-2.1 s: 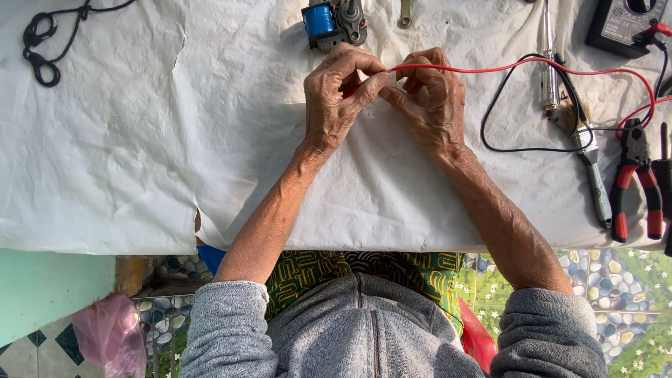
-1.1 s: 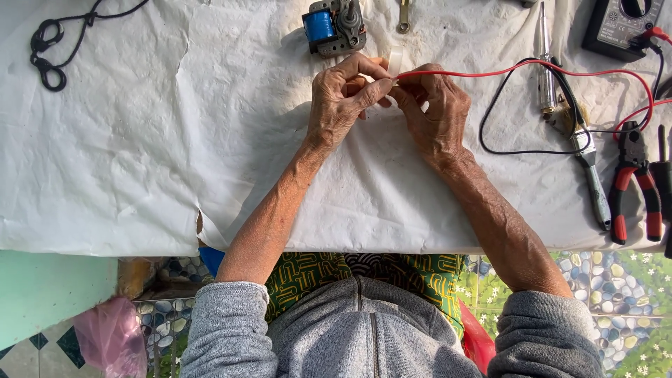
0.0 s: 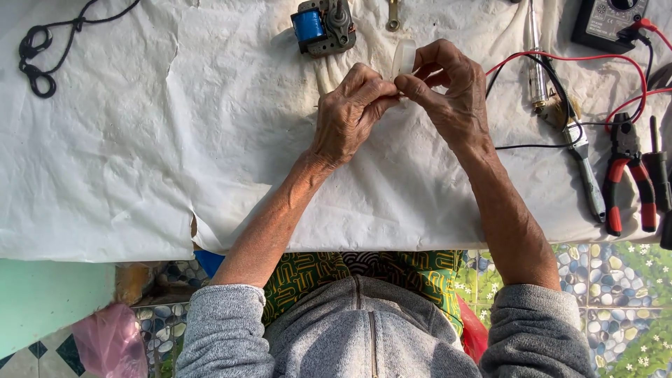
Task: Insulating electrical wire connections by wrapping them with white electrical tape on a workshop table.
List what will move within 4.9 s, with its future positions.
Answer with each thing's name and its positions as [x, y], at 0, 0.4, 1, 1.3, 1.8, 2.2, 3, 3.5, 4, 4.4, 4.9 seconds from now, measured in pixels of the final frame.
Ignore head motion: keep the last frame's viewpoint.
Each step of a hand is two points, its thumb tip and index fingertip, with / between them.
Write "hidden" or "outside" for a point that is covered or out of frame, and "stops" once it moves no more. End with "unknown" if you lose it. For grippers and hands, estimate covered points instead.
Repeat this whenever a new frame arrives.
translucent white tape roll: [404, 58] [403, 57] [392, 65] [383, 87] [387, 93] [390, 101] [392, 99] [395, 97] [392, 101] stops
red multimeter test lead: [514, 56] [506, 57] [498, 57] [496, 54] [495, 53] [498, 57] [498, 60] [501, 60] [501, 66] [501, 64] [501, 58]
left hand: [399, 97]/[397, 89] [395, 94]/[390, 88] [381, 81]/[380, 77] [375, 77]/[378, 68] [373, 72]/[377, 62] [376, 80]/[384, 69] [372, 77]/[376, 70] [372, 77]/[374, 69] [375, 80]/[373, 79] [376, 79]/[373, 78] [383, 83]/[383, 80]
right hand: [397, 75]/[411, 72] [395, 73]/[414, 70] [388, 83]/[396, 70] [392, 77]/[393, 88] [394, 79]/[383, 92] [379, 90]/[385, 87] [377, 96]/[388, 86] [395, 84]/[395, 78] [398, 95]/[387, 81] [393, 81]/[384, 76] [390, 81]/[389, 81]

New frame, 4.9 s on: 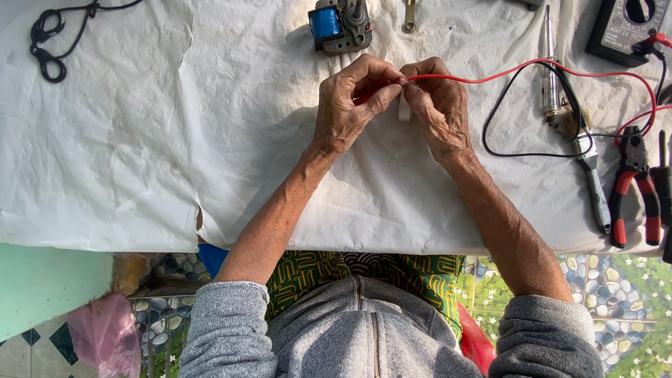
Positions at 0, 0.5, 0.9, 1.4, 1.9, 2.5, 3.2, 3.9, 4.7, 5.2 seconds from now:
translucent white tape roll: [405, 106] [404, 108] [410, 106] [418, 103] [427, 100] [432, 99] [417, 87] [399, 74] [407, 74] [420, 64]
red multimeter test lead: [520, 66] [519, 69] [522, 72] [522, 77] [521, 68] [524, 70] [517, 91] [515, 82] [514, 69] [518, 67]
left hand: [400, 85]/[400, 82] [400, 90]/[397, 81] [398, 87]/[397, 80] [399, 89]/[398, 87] [394, 83]/[396, 81] [396, 85]/[395, 83] [396, 94]/[393, 96] [397, 98]/[401, 90] [411, 99]/[397, 88] [408, 104]/[401, 103]
right hand: [406, 83]/[404, 84] [410, 87]/[405, 84] [408, 82]/[407, 79] [414, 85]/[410, 63] [417, 82]/[404, 77] [409, 86]/[410, 77] [413, 85]/[404, 81] [407, 93]/[428, 52] [397, 91]/[410, 82] [411, 80]/[419, 78]

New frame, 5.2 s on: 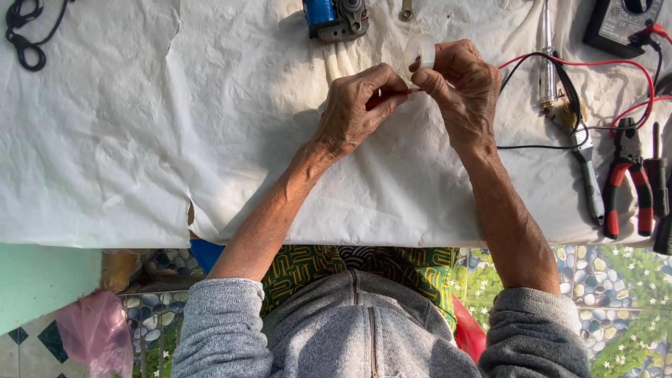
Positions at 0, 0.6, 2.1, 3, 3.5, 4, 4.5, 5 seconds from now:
translucent white tape roll: [420, 55] [415, 58] [410, 69] [375, 78] [400, 80] [404, 87] [420, 86] [421, 85]
left hand: [407, 96]/[400, 95] [401, 92]/[394, 92] [393, 84]/[388, 82] [369, 55]/[370, 49] [387, 72]/[396, 59] [386, 73]/[394, 65] [389, 76]/[390, 66] [389, 78]/[391, 65]
right hand: [410, 70]/[418, 69] [406, 78]/[412, 67] [408, 92]/[411, 75] [418, 73]/[401, 55] [398, 80]/[398, 71] [405, 78]/[408, 79] [400, 77]/[402, 78] [400, 74]/[396, 64]

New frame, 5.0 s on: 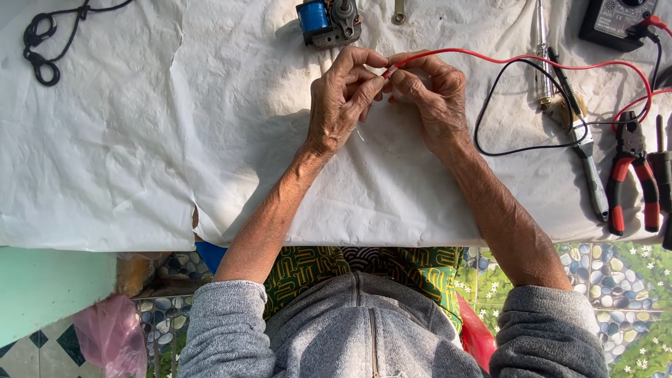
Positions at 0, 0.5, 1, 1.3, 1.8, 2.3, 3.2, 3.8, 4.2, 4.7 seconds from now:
translucent white tape roll: [414, 84] [414, 82] [416, 83] [417, 82] [417, 82] [406, 78] [385, 70] [395, 57] [388, 56] [360, 42]
left hand: [382, 79]/[383, 66] [385, 79]/[382, 63] [391, 82]/[386, 83] [386, 79]/[383, 82] [386, 82]/[384, 88] [387, 80]/[379, 87] [390, 85]/[384, 85] [394, 88]/[388, 86] [389, 80]/[383, 65] [377, 69]/[373, 54]
right hand: [392, 74]/[388, 65] [394, 76]/[394, 75] [395, 76]/[399, 79] [395, 74]/[399, 78] [396, 76]/[394, 76] [387, 82]/[386, 70] [387, 82]/[399, 65] [393, 76]/[405, 67] [393, 76]/[403, 57] [394, 93]/[389, 104]

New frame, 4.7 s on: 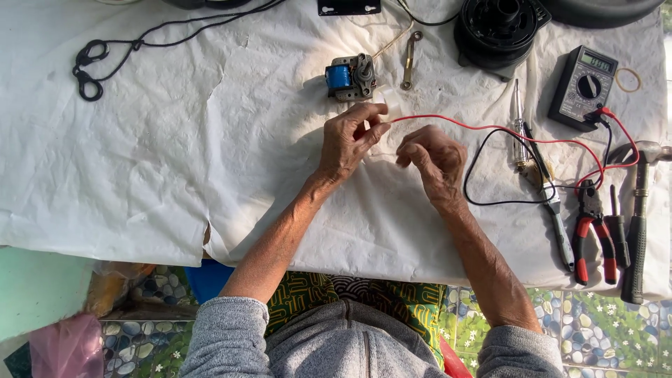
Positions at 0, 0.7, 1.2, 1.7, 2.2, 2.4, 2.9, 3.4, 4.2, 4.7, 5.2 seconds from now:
translucent white tape roll: [378, 101] [407, 120] [407, 126] [404, 125] stops
red multimeter test lead: [498, 127] [510, 120] [520, 125] stops
left hand: [389, 123]/[388, 112] [401, 135]/[404, 125] [402, 136]/[404, 128] [402, 136]/[402, 129] [401, 138]/[399, 129] [402, 138]/[396, 129] [401, 133]/[393, 133] [402, 133]/[395, 134] [400, 133]/[390, 137] stops
right hand: [405, 145]/[399, 153] [397, 136]/[411, 123] [400, 135]/[409, 123] [400, 135]/[408, 124] [399, 135]/[406, 124] [400, 135]/[407, 126] [399, 136]/[408, 130] [399, 135]/[408, 130] [396, 134]/[404, 124] stops

